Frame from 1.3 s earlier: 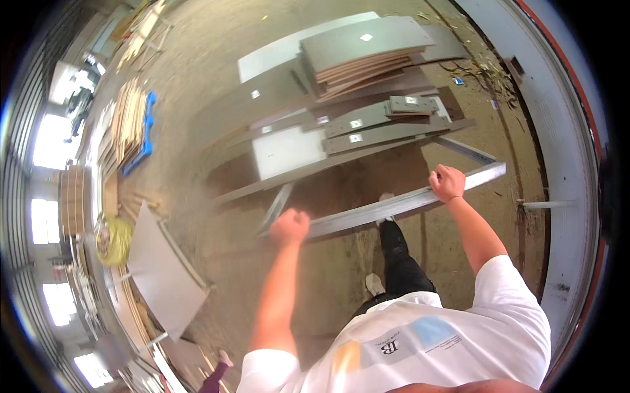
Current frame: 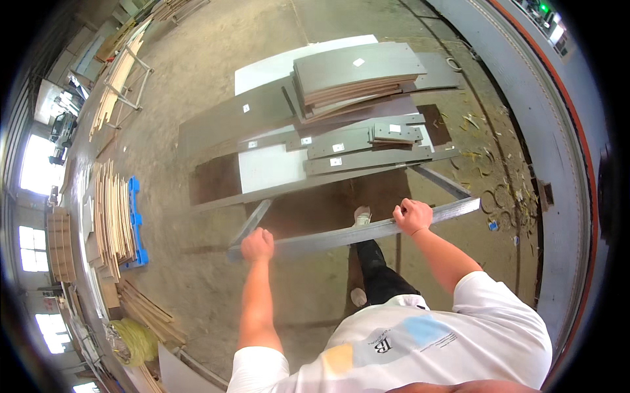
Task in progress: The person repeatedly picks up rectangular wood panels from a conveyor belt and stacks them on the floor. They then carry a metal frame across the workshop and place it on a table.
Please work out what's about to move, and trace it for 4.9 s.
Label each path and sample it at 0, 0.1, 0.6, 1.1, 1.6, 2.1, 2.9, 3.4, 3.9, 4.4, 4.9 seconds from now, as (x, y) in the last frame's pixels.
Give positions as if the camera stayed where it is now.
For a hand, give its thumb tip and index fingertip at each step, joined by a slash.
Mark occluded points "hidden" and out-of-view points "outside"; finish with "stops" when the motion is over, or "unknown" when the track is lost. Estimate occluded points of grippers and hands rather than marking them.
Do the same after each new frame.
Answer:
metal cart loaded with wood panels: (317, 143) (311, 120) (294, 55) (281, 25) (277, 2) outside outside outside outside outside outside
left hand: (267, 232)/(263, 238) (261, 209)/(258, 215) (256, 113)/(253, 119) (246, 65)/(243, 69) (241, 36)/(239, 39) (245, 18)/(242, 20) outside/(242, 1) outside outside outside outside
right hand: (399, 209)/(406, 213) (391, 184)/(399, 188) (362, 89)/(367, 92) (331, 43)/(336, 45) (311, 13)/(314, 14) (303, 2)/(306, 3) outside outside outside outside outside

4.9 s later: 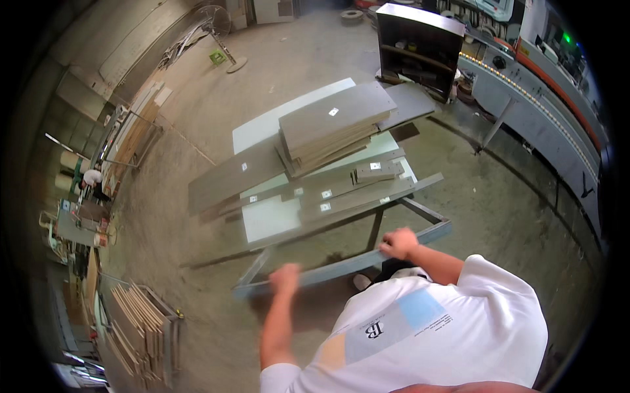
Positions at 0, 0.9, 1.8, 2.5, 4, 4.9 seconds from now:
metal cart loaded with wood panels: (310, 191) (272, 105) (285, 69) (308, 59) hidden hidden
left hand: (297, 267)/(294, 269) (287, 166)/(285, 160) (266, 106)/(268, 104) (300, 91)/(302, 92) (364, 112)/(360, 116) (403, 117)/(395, 116)
right hand: (385, 246)/(391, 244) (314, 169)/(314, 162) (338, 150)/(343, 158) (340, 113)/(341, 118) (325, 145)/(326, 144) (275, 153)/(278, 151)

